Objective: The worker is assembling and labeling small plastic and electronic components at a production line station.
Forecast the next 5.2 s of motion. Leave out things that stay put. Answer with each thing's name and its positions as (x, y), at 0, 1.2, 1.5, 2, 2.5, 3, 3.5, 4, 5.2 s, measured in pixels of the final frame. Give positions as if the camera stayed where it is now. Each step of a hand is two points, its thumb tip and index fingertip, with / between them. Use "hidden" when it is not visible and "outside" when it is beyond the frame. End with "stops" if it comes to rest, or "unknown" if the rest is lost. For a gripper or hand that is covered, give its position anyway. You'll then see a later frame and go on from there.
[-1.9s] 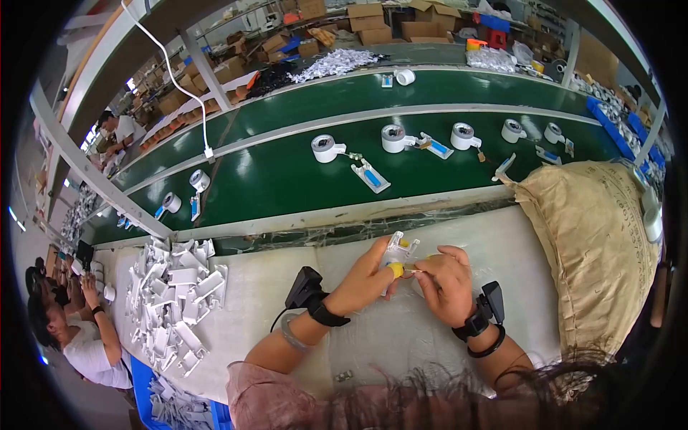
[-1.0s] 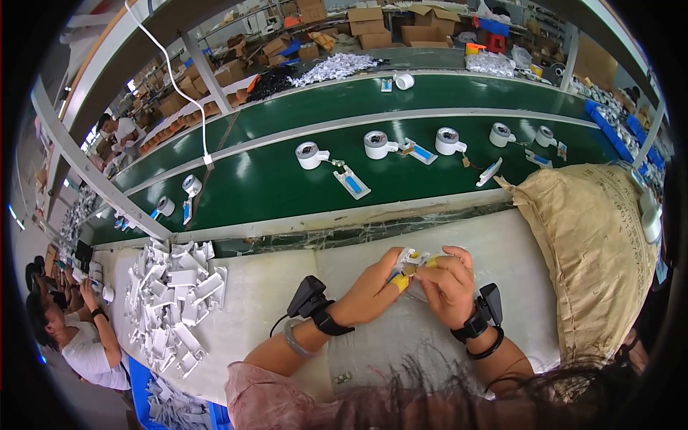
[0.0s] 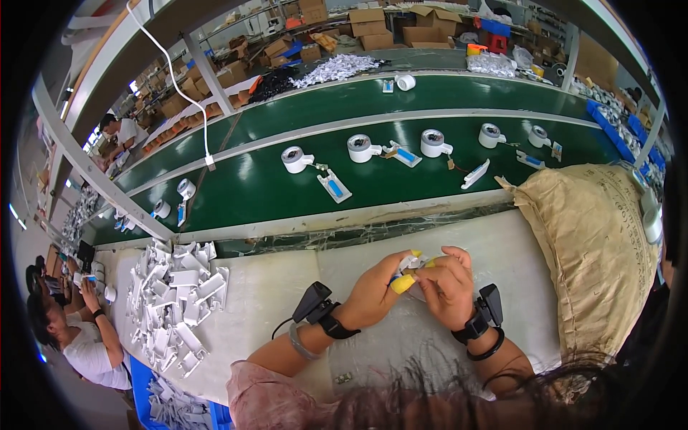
white mini fan assembly with blue battery: (409, 269) (257, 204) (249, 198) stops
white mini fan assembly with blue battery: (315, 171) (315, 171) (301, 167) (387, 219) (402, 268) (413, 254) (429, 253) (445, 256) (462, 252)
left hand: (408, 281)/(409, 255) (285, 191)/(277, 188) (323, 182)/(304, 173) (369, 248)/(373, 231) (378, 287)/(376, 268) (404, 260)/(407, 248) (415, 265)/(419, 252) (430, 273)/(436, 255) (442, 279)/(443, 251)
right hand: (422, 277)/(420, 275) (419, 278)/(416, 261) (419, 279)/(415, 264) (418, 280)/(415, 261) (424, 280)/(419, 271) (429, 283)/(424, 272) (447, 265)/(450, 263) (447, 269)/(449, 264) (455, 268)/(459, 264)

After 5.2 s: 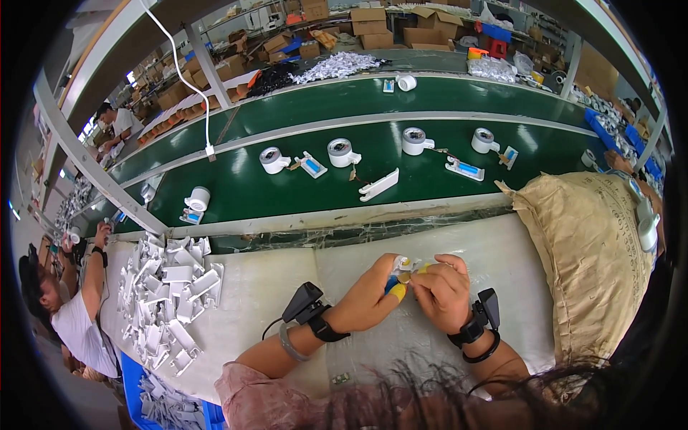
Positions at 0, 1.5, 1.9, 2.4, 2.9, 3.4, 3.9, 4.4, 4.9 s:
white mini fan assembly with blue battery: (401, 272) (419, 268) (384, 245) (230, 183) (179, 195) stops
white mini fan assembly with blue battery: (291, 162) (291, 162) (291, 162) (291, 162) (282, 152) (341, 159) (481, 236) (433, 276) (392, 283)
white mini fan assembly with blue battery: (356, 168) (356, 168) (356, 168) (356, 168) (356, 168) (367, 172) (453, 201) stops
left hand: (399, 292)/(403, 262) (411, 279)/(414, 264) (362, 235)/(367, 227) (266, 171)/(256, 171) (296, 163)/(286, 162) (349, 175)/(341, 171) (424, 265)/(439, 236) (418, 265)/(418, 246) (389, 256)/(396, 252)
right hand: (415, 282)/(416, 279) (423, 280)/(425, 277) (421, 278)/(424, 262) (425, 274)/(424, 262) (427, 272)/(425, 264) (424, 276)/(422, 268) (449, 255)/(461, 223) (432, 275)/(434, 269) (416, 283)/(412, 277)

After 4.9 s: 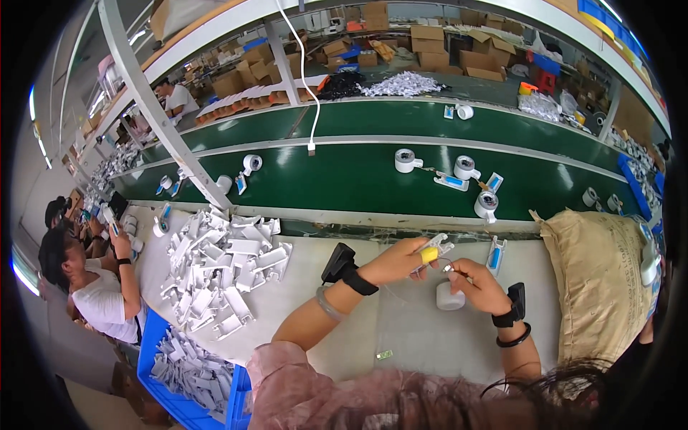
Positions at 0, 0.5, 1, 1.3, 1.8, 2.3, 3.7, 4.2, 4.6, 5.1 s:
white mini fan assembly with blue battery: (439, 267) (417, 269) (425, 272) (426, 275) (427, 274) (425, 275) (296, 172) stops
white mini fan assembly with blue battery: (427, 170) (427, 170) (427, 170) (427, 170) (427, 170) (427, 170) (354, 164) (397, 225) (406, 286) (418, 275)
left hand: (432, 254)/(437, 254) (415, 266)/(421, 263) (422, 293)/(428, 275) (425, 294)/(429, 276) (428, 287)/(431, 271) (424, 282)/(428, 275) (354, 164)/(351, 163) (383, 222)/(385, 223) (414, 301)/(419, 294) (400, 290)/(403, 266)
right hand: (449, 281)/(447, 275) (439, 269)/(439, 261) (435, 288)/(436, 283) (437, 290)/(437, 285) (437, 287)/(437, 283) (435, 286)/(434, 282) (570, 320)/(502, 375) (451, 278)/(450, 270) (427, 306)/(422, 286) (430, 301)/(426, 295)

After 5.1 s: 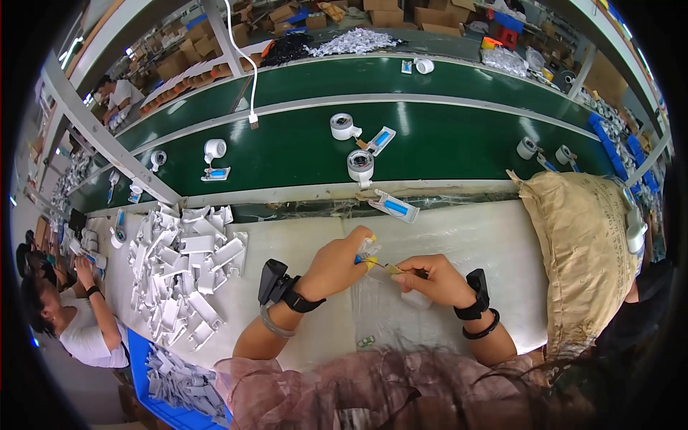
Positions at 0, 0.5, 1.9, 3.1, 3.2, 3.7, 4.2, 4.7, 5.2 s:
white mini fan assembly with blue battery: (374, 186) (374, 186) (374, 186) (374, 186) (374, 186) (296, 187) (372, 270) (403, 267) (400, 271)
white mini fan assembly with blue battery: (384, 269) (383, 268) (395, 269) (395, 264) (394, 263) (392, 139) (379, 119) stops
left hand: (365, 270)/(366, 243) (383, 271)/(389, 257) (397, 283)/(401, 255) (400, 273)/(409, 256) (397, 268)/(405, 251) (290, 198)/(276, 195) (379, 251)/(385, 239) (403, 268)/(405, 235) (389, 254)/(391, 233)
right hand: (400, 281)/(395, 275) (409, 291)/(408, 291) (410, 277)/(411, 273) (409, 276)/(409, 273) (408, 269)/(408, 266) (403, 196)/(403, 181) (391, 255)/(381, 230) (406, 253)/(406, 246) (410, 283)/(403, 286)

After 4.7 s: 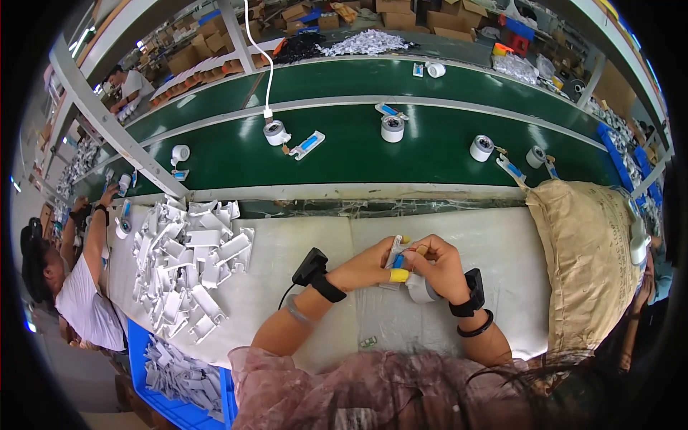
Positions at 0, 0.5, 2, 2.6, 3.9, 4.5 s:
white mini fan assembly with blue battery: (406, 269) (404, 273) (408, 257) (406, 257) (336, 140) (336, 140)
white mini fan assembly with blue battery: (292, 140) (292, 140) (292, 140) (292, 140) (246, 148) (407, 251)
left hand: (405, 272)/(409, 239) (393, 257)/(396, 236) (403, 271)/(409, 252) (407, 267)/(411, 250) (258, 166)/(255, 156) (362, 259)/(386, 252)
right hand: (409, 256)/(410, 250) (412, 287)/(405, 289) (420, 263)/(420, 259) (417, 265)/(419, 261) (396, 266)/(393, 260) (405, 260)/(404, 241)

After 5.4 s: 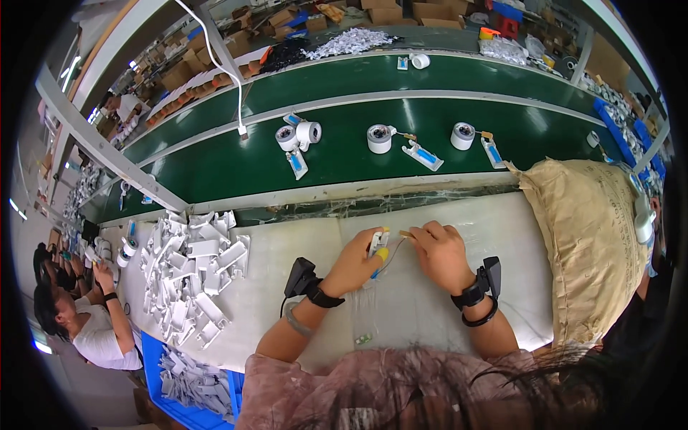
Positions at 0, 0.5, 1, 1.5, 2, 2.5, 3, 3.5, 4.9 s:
white mini fan assembly with blue battery: (382, 256) (368, 250) (366, 250) (368, 248) (366, 249) (373, 249) (412, 207) (483, 123) (483, 123)
white mini fan assembly with blue battery: (401, 145) (401, 145) (401, 145) (401, 145) (401, 145) (401, 145) (401, 145) (342, 146) (370, 243)
left hand: (381, 257)/(379, 229) (383, 242)/(394, 233) (388, 260)/(394, 241) (386, 265)/(398, 241) (392, 267)/(399, 243) (392, 260)/(399, 243) (376, 216)/(379, 201) (371, 163)/(361, 152) (371, 243)/(368, 214)
right hand: (416, 245)/(414, 238) (410, 254)/(408, 247) (406, 258)/(406, 253) (407, 261)/(405, 255) (406, 258)/(405, 253) (404, 260)/(404, 255) (442, 197)/(443, 196) (440, 202)/(438, 195) (389, 271)/(394, 263)

